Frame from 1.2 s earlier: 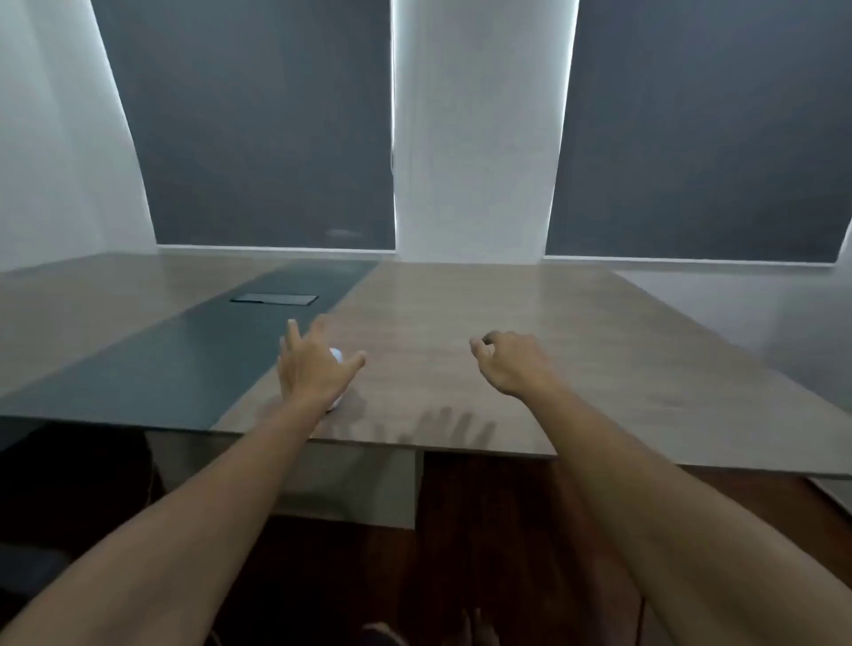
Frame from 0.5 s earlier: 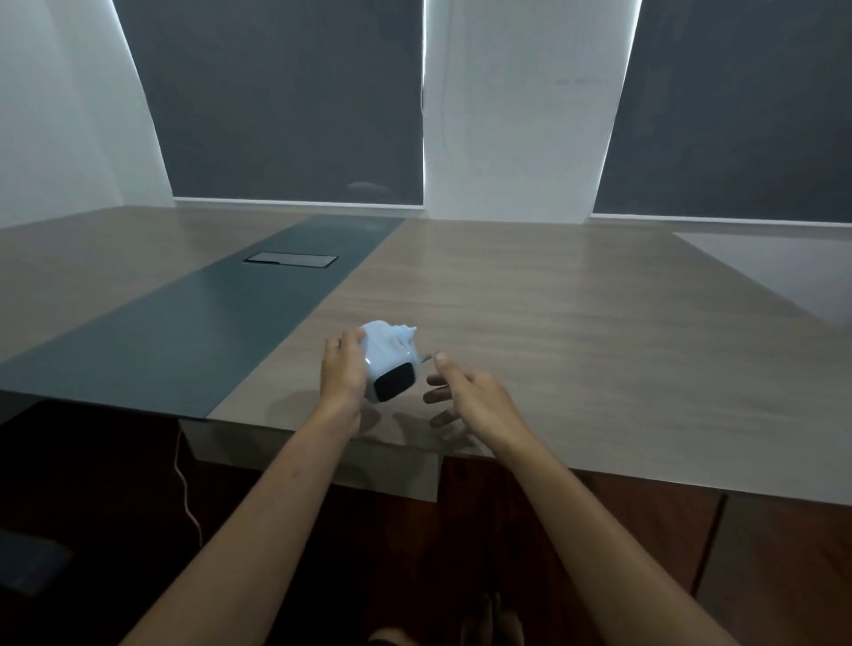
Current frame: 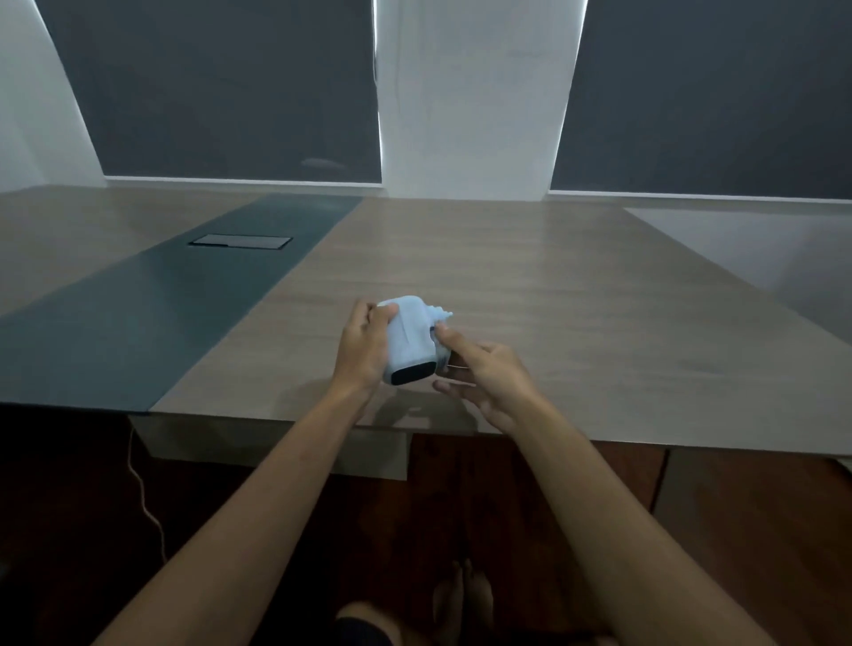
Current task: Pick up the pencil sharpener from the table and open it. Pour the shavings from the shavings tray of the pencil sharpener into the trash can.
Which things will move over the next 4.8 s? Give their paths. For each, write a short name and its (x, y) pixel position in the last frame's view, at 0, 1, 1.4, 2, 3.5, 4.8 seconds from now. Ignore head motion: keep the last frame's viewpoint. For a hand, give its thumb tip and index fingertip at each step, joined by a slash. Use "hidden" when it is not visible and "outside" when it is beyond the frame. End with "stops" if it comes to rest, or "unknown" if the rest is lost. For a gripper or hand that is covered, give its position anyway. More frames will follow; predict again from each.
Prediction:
light blue pencil sharpener: (410, 340) (439, 347) (427, 332) stops
translucent blue shavings tray: (441, 350) (587, 374) (674, 416) outside outside outside
left hand: (389, 307)/(391, 313) (466, 345)/(443, 306) (534, 331)/(509, 293) outside outside outside
right hand: (436, 331)/(430, 349) (619, 375)/(611, 352) (721, 441)/(702, 388) outside outside outside

